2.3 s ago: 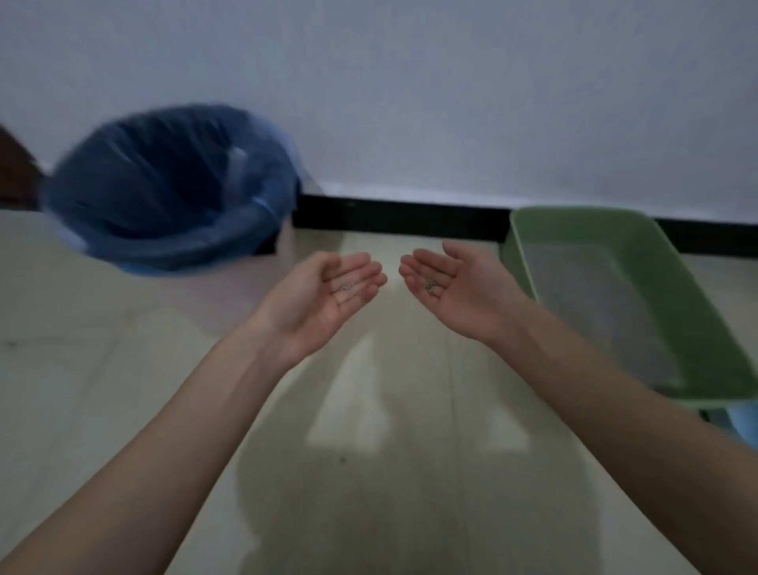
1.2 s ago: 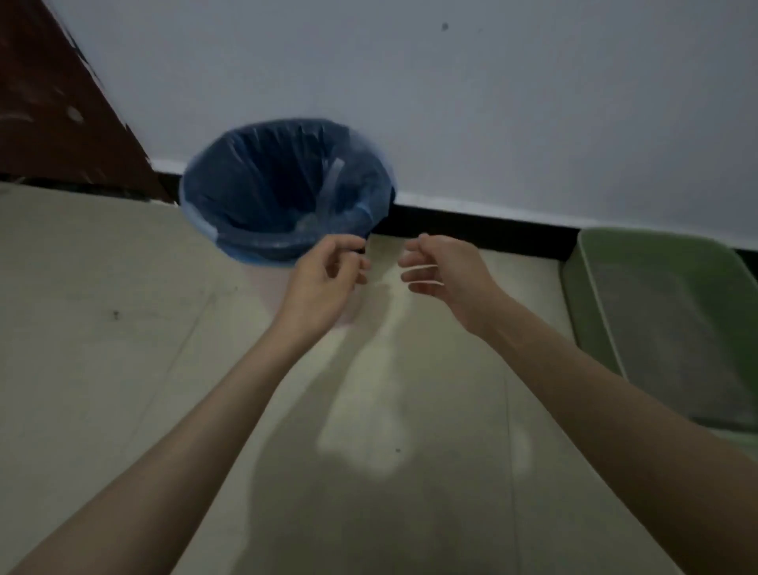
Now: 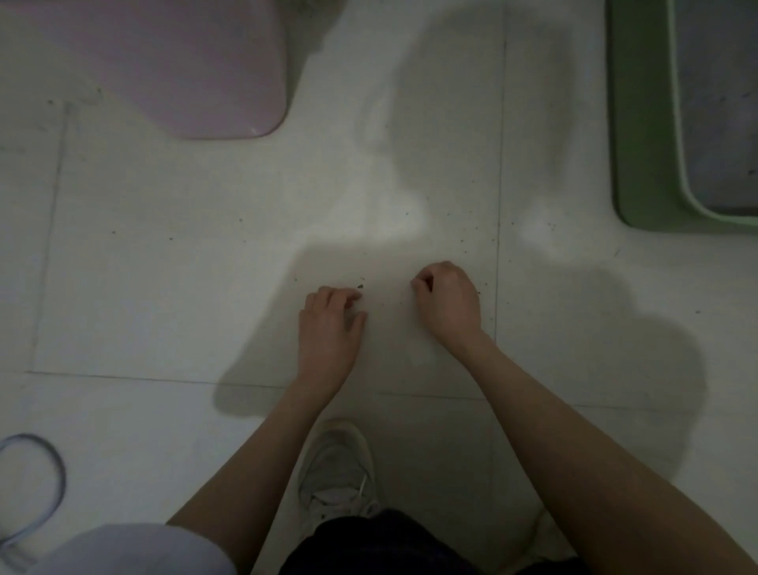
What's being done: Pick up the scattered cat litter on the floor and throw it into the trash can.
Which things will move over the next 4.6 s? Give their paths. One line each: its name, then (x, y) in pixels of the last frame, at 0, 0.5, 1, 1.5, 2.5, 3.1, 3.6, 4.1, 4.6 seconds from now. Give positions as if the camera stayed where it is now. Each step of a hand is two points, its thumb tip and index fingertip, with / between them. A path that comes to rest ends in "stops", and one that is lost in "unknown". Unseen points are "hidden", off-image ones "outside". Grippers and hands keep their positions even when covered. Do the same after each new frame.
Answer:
grey cat litter granules: (468, 237) (468, 237) (468, 237) (468, 237) (526, 263) (537, 252) (532, 246) (527, 240) hidden
left hand: (361, 313)/(356, 299) (403, 302)/(396, 302) (431, 304)/(431, 299) (461, 248)/(454, 243) (471, 248)/(464, 243) (418, 213)/(425, 202) (411, 208)/(403, 208) (411, 201)/(413, 211) (462, 225)/(455, 223)
right hand: (418, 276)/(420, 279) (516, 300)/(515, 290) (494, 319)/(500, 315) (506, 300)/(500, 306) (532, 237)/(533, 236) (544, 208)/(562, 231) (510, 219)/(516, 216) (530, 206)/(537, 210) (490, 236)/(494, 233)

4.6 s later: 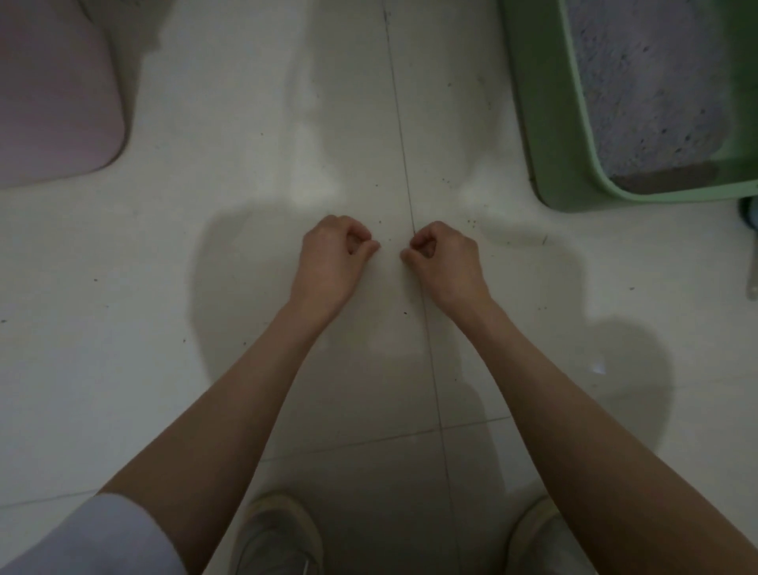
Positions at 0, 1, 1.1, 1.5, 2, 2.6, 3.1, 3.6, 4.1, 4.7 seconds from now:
left hand: (371, 239)/(365, 236) (359, 220)/(353, 224) (358, 219)/(353, 223) (352, 196)/(356, 192) (374, 216)/(370, 212) (358, 176)/(360, 166) (377, 172)/(364, 177) (380, 176)/(373, 182) (319, 177)/(333, 164) (316, 165)/(307, 160)
right hand: (407, 245)/(412, 240) (414, 226)/(416, 230) (414, 225)/(416, 230) (439, 215)/(429, 213) (390, 237)/(391, 234) (446, 217)/(448, 210) (454, 174)/(452, 179) (443, 173)/(442, 181) (465, 186)/(451, 190) (451, 133)/(454, 138)

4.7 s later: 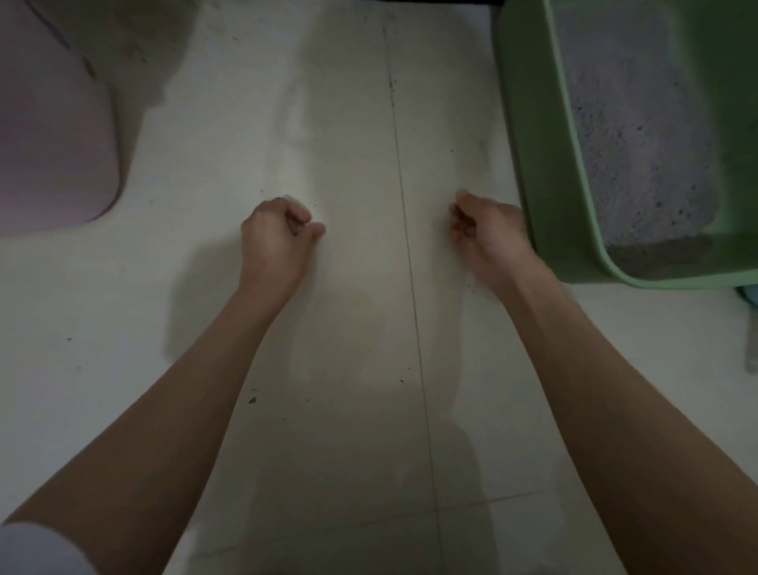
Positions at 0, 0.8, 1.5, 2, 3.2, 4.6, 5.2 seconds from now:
left hand: (315, 224)/(306, 218) (317, 222)/(308, 222) (253, 179)/(260, 188) (254, 203)/(261, 209) (239, 229)/(251, 228) (57, 332)/(61, 328) (143, 452)/(151, 442)
right hand: (453, 199)/(457, 207) (419, 174)/(417, 171) (502, 284)/(494, 290) (475, 286)/(471, 289) (470, 276)/(465, 282) (299, 388)/(281, 403) (367, 390)/(341, 402)

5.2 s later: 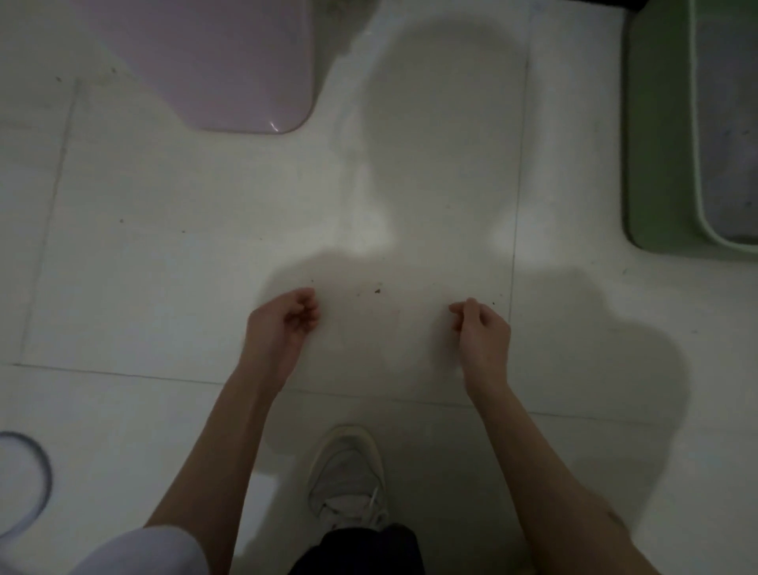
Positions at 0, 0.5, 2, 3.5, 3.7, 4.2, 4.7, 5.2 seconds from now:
left hand: (303, 305)/(315, 296) (424, 291)/(415, 285) (460, 287)/(467, 280) (540, 232)/(535, 224) (553, 232)/(544, 225) (535, 206)/(543, 209) (524, 242)/(525, 245) (554, 255)/(543, 252)
right hand: (469, 302)/(446, 307) (484, 309)/(477, 302) (579, 283)/(581, 284) (599, 262)/(586, 275) (627, 271)/(631, 274) (577, 254)/(574, 253) (562, 245)/(556, 251) (597, 274)/(610, 273)

